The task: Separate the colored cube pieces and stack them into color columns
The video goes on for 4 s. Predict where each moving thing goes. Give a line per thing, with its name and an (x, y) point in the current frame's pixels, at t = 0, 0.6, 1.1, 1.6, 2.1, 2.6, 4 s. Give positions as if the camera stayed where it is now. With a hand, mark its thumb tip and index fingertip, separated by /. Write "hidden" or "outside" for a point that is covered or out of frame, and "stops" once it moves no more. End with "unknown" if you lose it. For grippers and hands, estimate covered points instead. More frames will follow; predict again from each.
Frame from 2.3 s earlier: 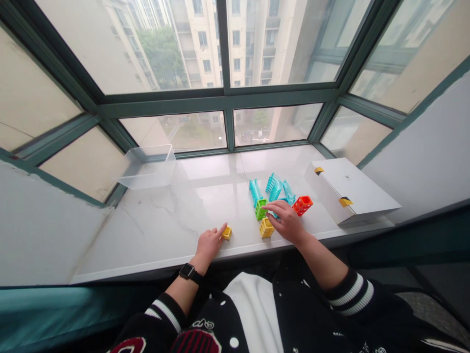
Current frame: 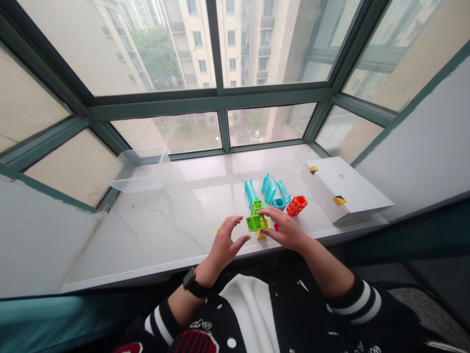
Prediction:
green cube piece: (255, 223) (273, 200) (274, 200) (266, 199) (258, 201) stops
left hand: (248, 235)/(244, 218) (255, 214)/(253, 200) (255, 212)/(256, 201) (254, 212)/(256, 201) (254, 212)/(255, 202) (254, 213)/(256, 201) (224, 237)/(220, 228)
right hand: (262, 229)/(257, 214) (277, 206)/(275, 194) (277, 207)/(275, 194) (268, 205)/(265, 193) (262, 205)/(257, 195) (263, 205)/(258, 195) (262, 205)/(261, 189)

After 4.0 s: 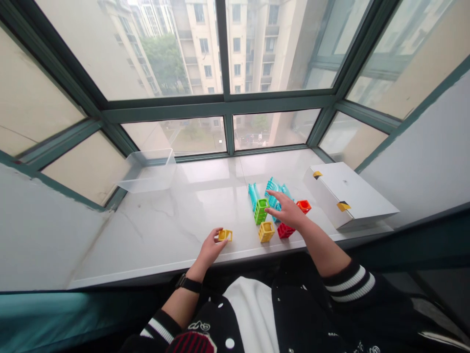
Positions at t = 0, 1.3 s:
yellow cube piece: (225, 235) (238, 229)
left hand: (228, 239)/(223, 229) (240, 236)/(235, 224)
right hand: (266, 208)/(265, 192) (244, 239)/(241, 218)

